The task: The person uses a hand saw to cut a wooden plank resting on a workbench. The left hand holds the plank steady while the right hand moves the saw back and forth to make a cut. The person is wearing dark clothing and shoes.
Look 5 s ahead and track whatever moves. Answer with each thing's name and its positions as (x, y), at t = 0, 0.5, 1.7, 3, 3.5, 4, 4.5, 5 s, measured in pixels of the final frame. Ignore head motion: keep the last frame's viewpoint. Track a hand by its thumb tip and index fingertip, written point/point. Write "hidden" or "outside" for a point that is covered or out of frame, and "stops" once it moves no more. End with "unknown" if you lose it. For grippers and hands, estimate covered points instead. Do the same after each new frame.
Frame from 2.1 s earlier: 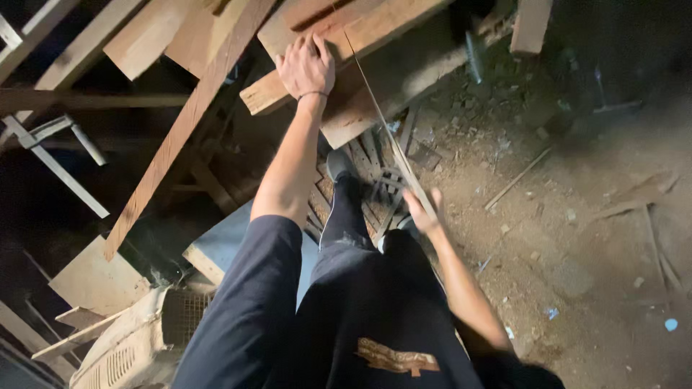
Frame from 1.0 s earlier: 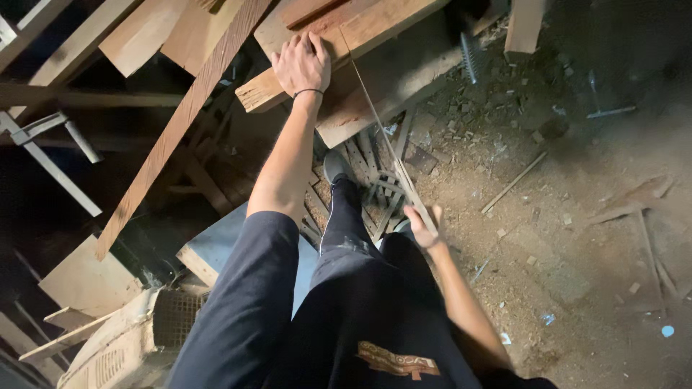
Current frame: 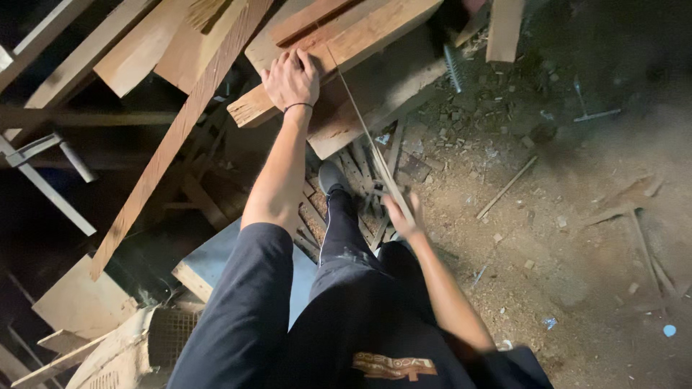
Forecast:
hand saw with pale handle: (382, 164) (367, 129) (376, 144) (390, 180) (390, 186) (382, 164) (370, 129) (363, 120)
right hand: (386, 196)/(390, 199) (370, 163)/(374, 171) (381, 177)/(385, 180) (391, 206)/(390, 209) (393, 211)/(395, 210) (386, 196)/(390, 208) (377, 167)/(380, 179) (371, 157)/(374, 170)

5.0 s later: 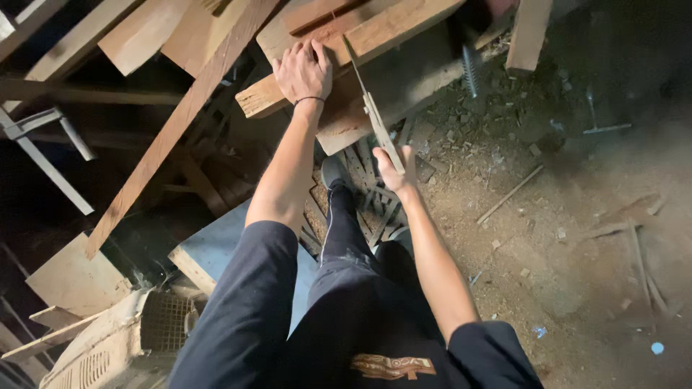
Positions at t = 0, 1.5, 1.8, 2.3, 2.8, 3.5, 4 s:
hand saw with pale handle: (374, 116) (402, 187) (385, 132) (384, 123) (392, 144) (375, 112) (393, 146)
right hand: (379, 154)/(381, 167) (403, 216)/(404, 219) (386, 167)/(389, 175) (389, 163)/(393, 173) (398, 176)/(399, 185) (384, 155)/(386, 158) (397, 178)/(399, 185)

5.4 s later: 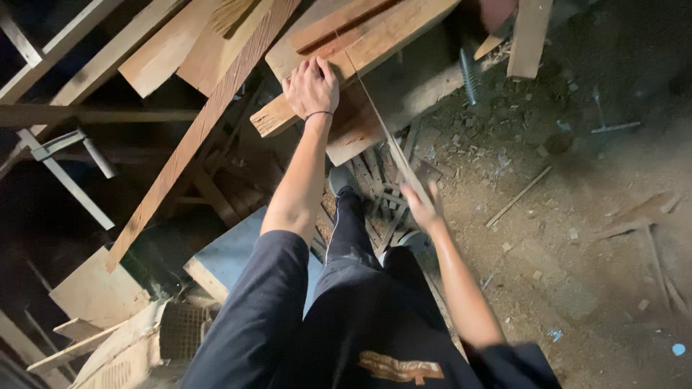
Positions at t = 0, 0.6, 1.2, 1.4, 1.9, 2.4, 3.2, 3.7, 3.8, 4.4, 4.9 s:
hand saw with pale handle: (398, 155) (401, 164) (403, 168) (412, 183) (422, 192) (406, 179) (391, 162) (410, 186) (391, 158) (388, 150) (404, 179)
right hand: (406, 188)/(407, 192) (406, 194)/(409, 198) (410, 199)/(413, 203) (415, 212)/(417, 224) (429, 223)/(433, 230) (408, 209)/(408, 210) (396, 190)/(398, 192) (412, 216)/(415, 225) (394, 186)/(399, 191) (390, 180)/(397, 193) (405, 208)/(410, 208)

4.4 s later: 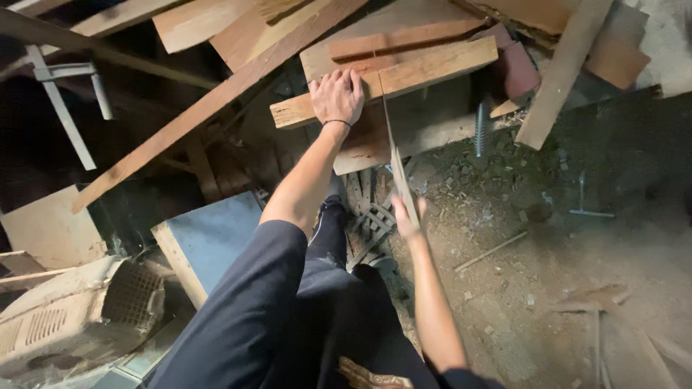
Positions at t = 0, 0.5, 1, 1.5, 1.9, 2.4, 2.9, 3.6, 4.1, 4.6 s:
hand saw with pale handle: (399, 171) (406, 202) (408, 210) (407, 205) (395, 146) (395, 149) (398, 180) (399, 159) (401, 177) (410, 210)
right hand: (394, 200)/(397, 213) (401, 230)/(405, 231) (404, 234)/(407, 241) (403, 231)/(403, 240) (391, 174)/(392, 186) (395, 187)/(396, 201) (397, 211)/(398, 219) (399, 196)/(399, 201) (399, 207)/(401, 220) (405, 237)/(406, 242)

